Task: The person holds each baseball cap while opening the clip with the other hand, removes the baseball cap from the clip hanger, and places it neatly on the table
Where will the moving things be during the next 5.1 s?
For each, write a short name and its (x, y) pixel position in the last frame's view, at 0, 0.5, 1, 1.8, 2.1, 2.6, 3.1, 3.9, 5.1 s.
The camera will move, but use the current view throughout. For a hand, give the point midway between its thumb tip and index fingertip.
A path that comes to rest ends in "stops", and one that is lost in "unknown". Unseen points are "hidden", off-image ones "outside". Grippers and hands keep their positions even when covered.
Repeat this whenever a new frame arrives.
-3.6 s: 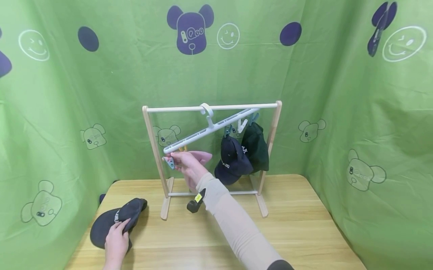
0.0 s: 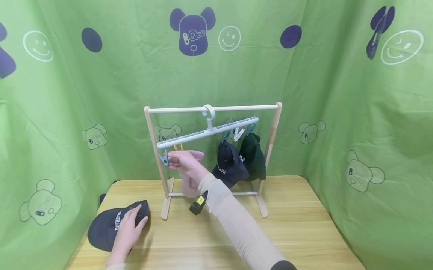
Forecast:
left hand: (155, 209) (160, 202) (167, 193) (177, 176) (180, 170) (184, 163) (186, 161) (187, 164) (190, 171)
right hand: (178, 155) (177, 155) (181, 153) (193, 142) (194, 138) (191, 139) (187, 139) (185, 142) (186, 146)

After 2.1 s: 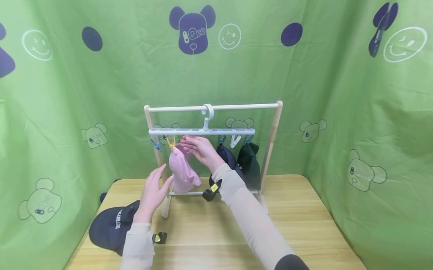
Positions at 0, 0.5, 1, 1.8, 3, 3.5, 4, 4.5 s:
pink baseball cap: (183, 171) (183, 171) (183, 171) (182, 176) (186, 184) (185, 186) stops
left hand: (180, 170) (184, 163) (186, 160) (188, 163) (190, 170) stops
right hand: (194, 138) (191, 138) (187, 139) (185, 141) (186, 145) (187, 145) stops

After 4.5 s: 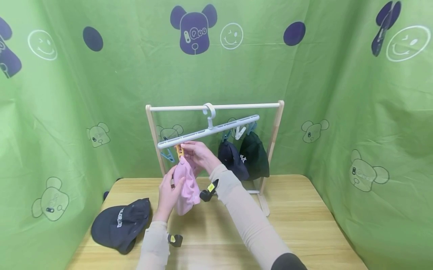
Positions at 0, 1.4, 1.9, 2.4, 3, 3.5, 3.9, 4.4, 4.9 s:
pink baseball cap: (186, 187) (185, 192) (184, 193) (182, 193) (178, 193) (175, 193) (171, 194) (166, 194) (160, 194)
left hand: (191, 171) (191, 177) (189, 177) (187, 178) (184, 178) (181, 179) (177, 179) (173, 179) (166, 179)

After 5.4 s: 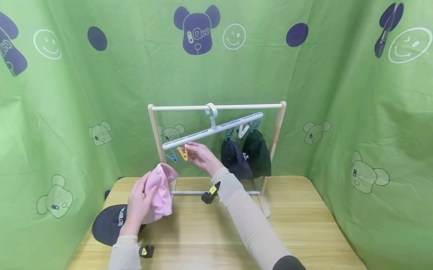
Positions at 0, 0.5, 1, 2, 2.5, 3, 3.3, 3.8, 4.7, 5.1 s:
pink baseball cap: (158, 194) (153, 195) (149, 198) (150, 206) (150, 210) (151, 213) (153, 215) (155, 217) (158, 218) (159, 220)
left hand: (164, 178) (161, 181) (158, 184) (162, 191) (167, 195) (172, 199) (174, 200) (178, 203) (184, 206) (186, 208)

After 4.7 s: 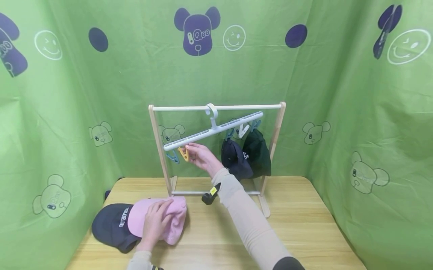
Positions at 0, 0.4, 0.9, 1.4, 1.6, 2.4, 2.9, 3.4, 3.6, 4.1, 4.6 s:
left hand: (184, 206) (187, 208) (190, 209) (192, 213) (192, 214) (193, 216) (193, 217) (193, 216) (193, 215) (193, 213) (192, 210)

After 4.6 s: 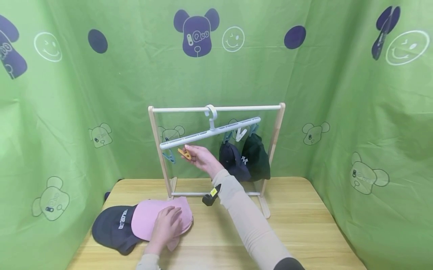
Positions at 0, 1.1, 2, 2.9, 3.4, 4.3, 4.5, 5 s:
left hand: (192, 211) (192, 207) (194, 201) (198, 189) (202, 184) (212, 176) unknown
right hand: (195, 148) (194, 146) (200, 146) (215, 147) (231, 144) (237, 143) stops

